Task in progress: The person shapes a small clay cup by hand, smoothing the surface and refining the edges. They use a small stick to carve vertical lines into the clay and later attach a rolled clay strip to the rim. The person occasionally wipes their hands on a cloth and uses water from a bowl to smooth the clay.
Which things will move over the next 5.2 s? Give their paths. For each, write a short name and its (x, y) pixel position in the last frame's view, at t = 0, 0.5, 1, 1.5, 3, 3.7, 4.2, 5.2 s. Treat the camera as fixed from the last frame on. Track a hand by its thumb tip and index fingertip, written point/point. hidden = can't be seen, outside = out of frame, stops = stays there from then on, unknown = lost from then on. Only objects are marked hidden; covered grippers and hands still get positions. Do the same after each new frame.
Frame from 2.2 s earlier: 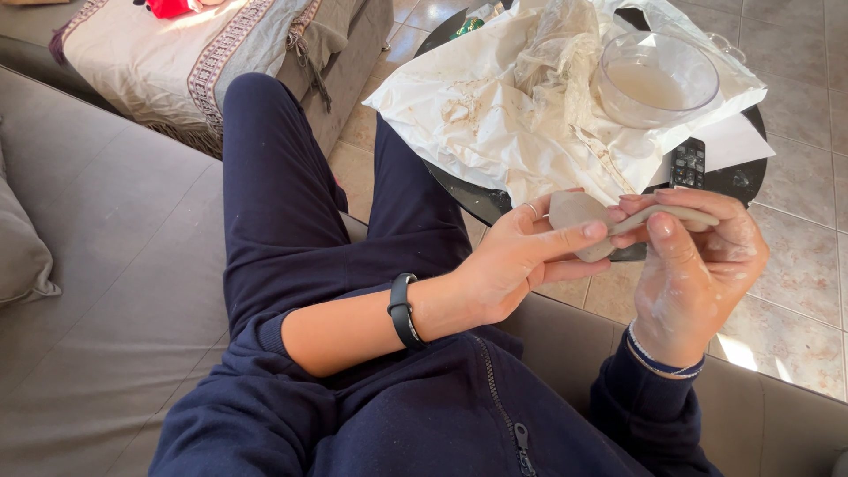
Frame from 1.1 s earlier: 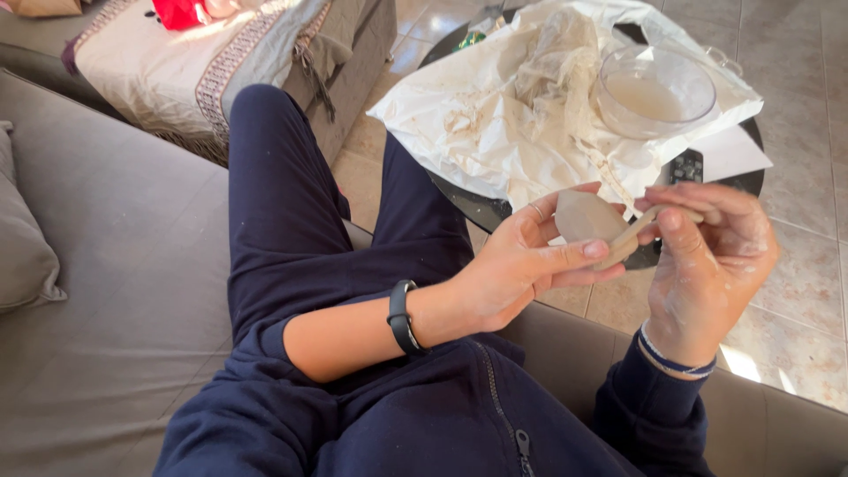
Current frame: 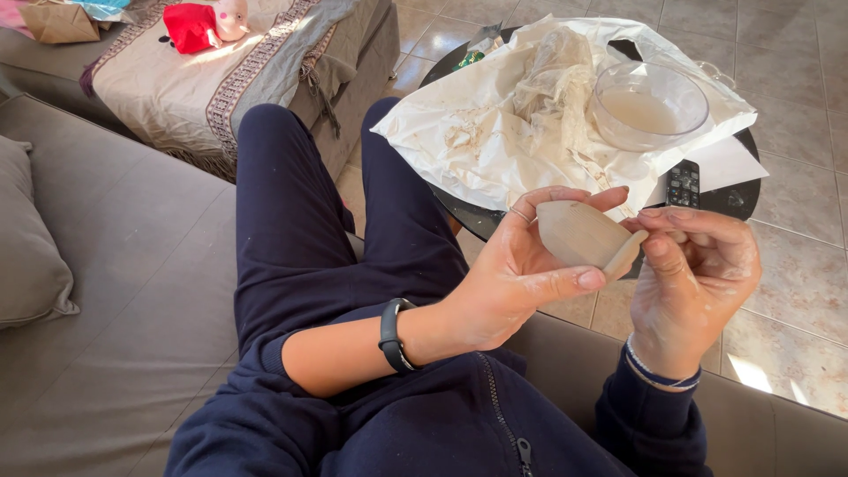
small clay cup: (584, 236) (580, 231) (576, 235) (589, 258) (538, 262) (549, 268) (593, 290) (596, 308)
rolled clay strip: (633, 246) (609, 227) (615, 247) (633, 271) (560, 274) (599, 293) (634, 309) (639, 325)
left hand: (591, 281)/(580, 201) (570, 238)/(575, 192) (586, 280)/(567, 190) (586, 294)/(579, 215) (505, 280)/(513, 228) (525, 281)/(532, 225) (581, 317)/(599, 241) (587, 344)/(610, 250)
right hand: (656, 237)/(674, 228) (638, 230)/(650, 230) (646, 263)/(641, 218) (626, 299)/(646, 245) (558, 324)/(608, 232) (568, 313)/(608, 261) (594, 328)/(656, 308) (622, 332)/(668, 329)

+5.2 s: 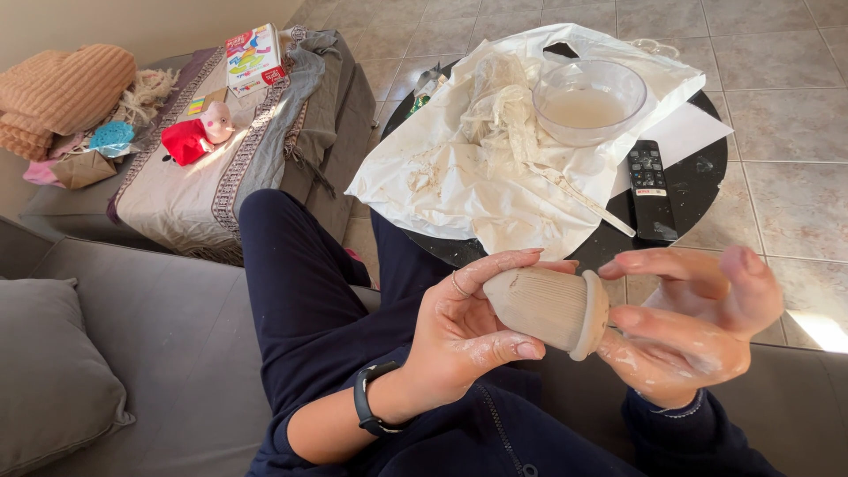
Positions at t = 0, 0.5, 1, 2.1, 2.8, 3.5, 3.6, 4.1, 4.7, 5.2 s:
small clay cup: (547, 309) (544, 307) (548, 311) (557, 324) (559, 328) (557, 335) (555, 335) (563, 336) (531, 261) (535, 256)
rolled clay strip: (591, 315) (589, 315) (595, 321) (597, 332) (594, 337) (596, 340) (596, 341) (601, 342) (557, 261) (567, 254)
left hand: (534, 352)/(536, 253) (534, 349)/(538, 251) (537, 355)/(540, 253) (538, 364)/(550, 279) (540, 360)/(558, 285) (536, 383)/(538, 305) (538, 386)/(542, 310) (540, 383)/(540, 308) (523, 295)/(512, 224) (524, 268)/(536, 222)
right hand: (590, 321)/(627, 309) (573, 320)/(605, 307) (594, 314)/(609, 304) (587, 313)/(623, 314) (592, 321)/(611, 326) (552, 384)/(595, 333) (559, 377)/(599, 337) (577, 372)/(676, 347) (543, 330)/(575, 237) (555, 280)/(570, 233)

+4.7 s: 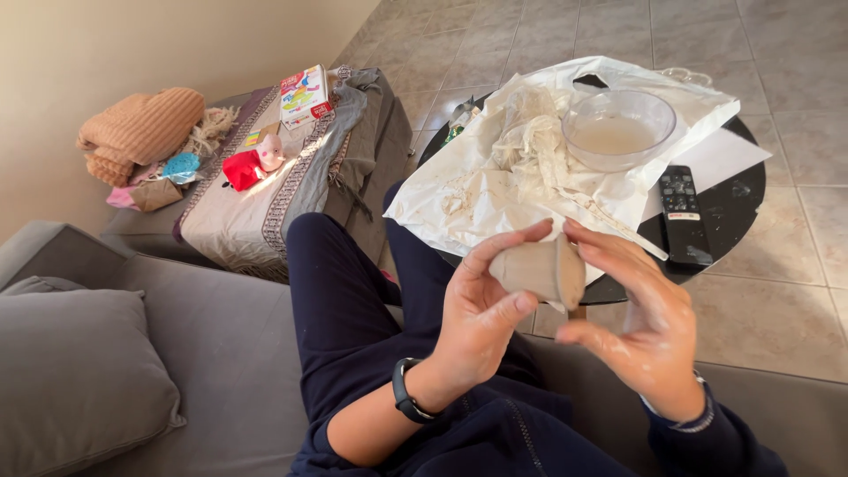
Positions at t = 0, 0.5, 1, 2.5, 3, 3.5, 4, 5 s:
small clay cup: (539, 272) (547, 271) (568, 268) (564, 307) (547, 296) (542, 288) (542, 297) (517, 263)
rolled clay strip: (563, 272) (575, 267) (585, 262) (583, 309) (560, 300) (556, 290) (556, 301) (532, 264)
left hand: (531, 304)/(522, 239) (535, 280)/(549, 239) (543, 291)/(555, 252) (543, 330)/(561, 273) (529, 320)/(547, 259) (519, 311)/(542, 254) (520, 319)/(541, 262) (502, 296)/(511, 232)
right hand: (551, 337)/(579, 249) (567, 293)/(581, 249) (581, 306)/(608, 243) (583, 329)/(591, 281) (563, 320)/(555, 263) (561, 307)/(583, 263) (575, 313)/(576, 288) (557, 304)/(603, 229)

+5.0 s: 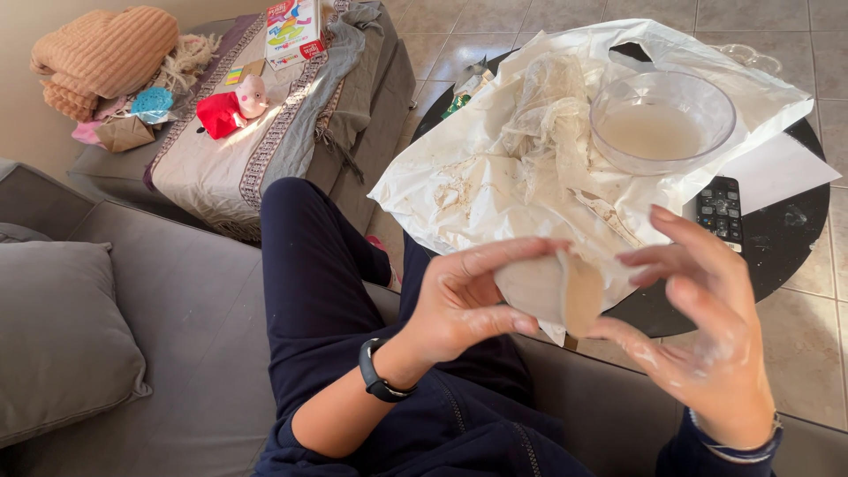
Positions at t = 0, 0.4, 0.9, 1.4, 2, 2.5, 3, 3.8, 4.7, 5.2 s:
small clay cup: (550, 288) (548, 295) (556, 302) (556, 305) (563, 291) (571, 274) (552, 273) (561, 296) stops
rolled clay strip: (568, 291) (586, 297) (593, 308) (594, 313) (594, 297) hidden hidden hidden hidden hidden
left hand: (527, 324)/(545, 245) (536, 330)/(556, 256) (544, 339)/(560, 269) (543, 347)/(556, 276) (546, 322)/(559, 244) (550, 304)/(573, 231) (530, 285)/(545, 247) (530, 317)/(548, 273) (536, 330)/(545, 296) (534, 331)/(542, 294)
right hand: (590, 335)/(682, 276) (558, 368)/(574, 287) (563, 350)/(591, 297) (573, 383)/(611, 296) (585, 314)/(621, 282) (593, 295)/(627, 253) (575, 310)/(597, 225) (584, 324)/(611, 296) (592, 327)/(631, 292) (586, 323)/(620, 299)

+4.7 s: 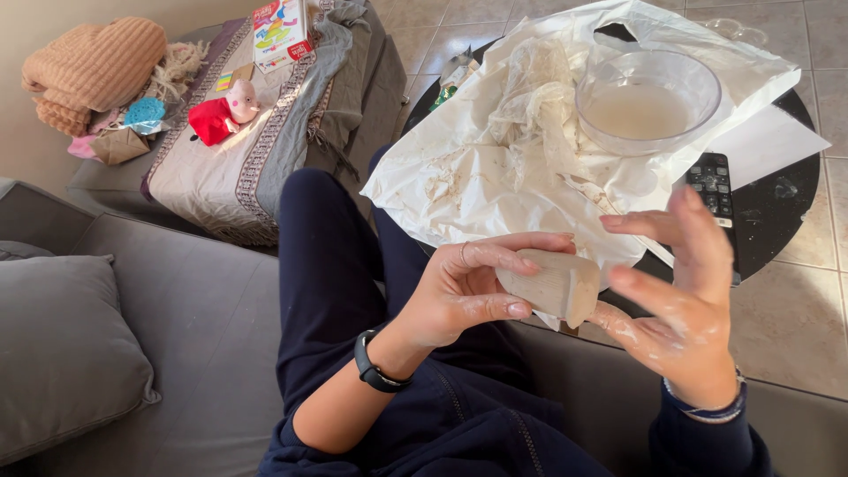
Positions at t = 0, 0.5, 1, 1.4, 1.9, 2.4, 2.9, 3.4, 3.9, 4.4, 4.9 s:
small clay cup: (549, 284) (548, 283) (547, 284) (546, 273) (559, 267) (558, 279) (554, 273) (553, 268) (550, 267) (546, 273) (548, 275)
left hand: (523, 315)/(528, 281) (521, 316)/(525, 279) (522, 316)/(527, 283) (523, 297)/(541, 242) (538, 284)/(558, 232) (520, 259)/(566, 260) (513, 251)/(563, 263) (510, 245)/(561, 269) (508, 243)/(558, 270) (503, 237)/(557, 271) (510, 235)/(548, 285)
right hand: (580, 310)/(616, 272) (574, 306)/(604, 281) (577, 305)/(592, 274) (574, 309)/(626, 240) (568, 302)/(590, 230) (564, 326)/(588, 269) (562, 314)/(608, 267) (564, 308)/(598, 267) (561, 305)/(588, 259) (555, 325)/(579, 275) (564, 314)/(597, 275)

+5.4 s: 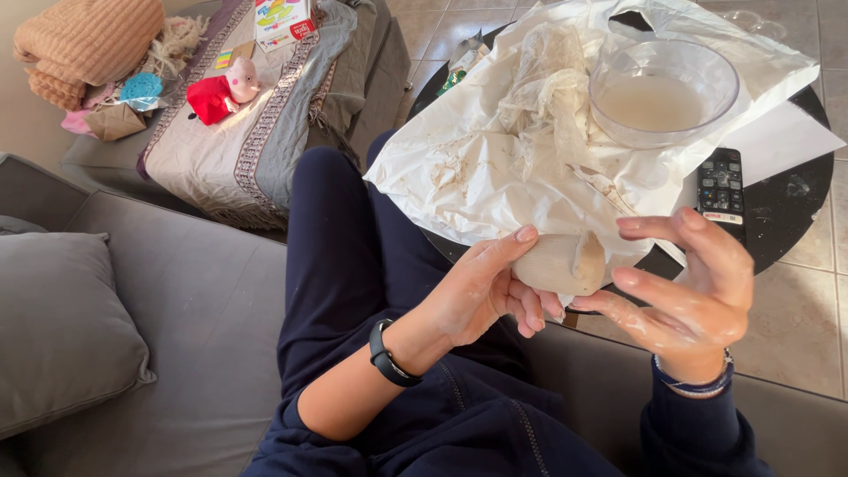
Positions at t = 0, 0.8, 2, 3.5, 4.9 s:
small clay cup: (559, 262) (540, 248) (427, 130) (434, 145) (461, 136)
left hand: (521, 224)/(558, 278) (507, 247)/(546, 232) (394, 144)/(431, 100) (412, 166)/(448, 122) (435, 150)/(477, 120)
right hand: (577, 296)/(616, 267) (596, 322)/(653, 298) unknown

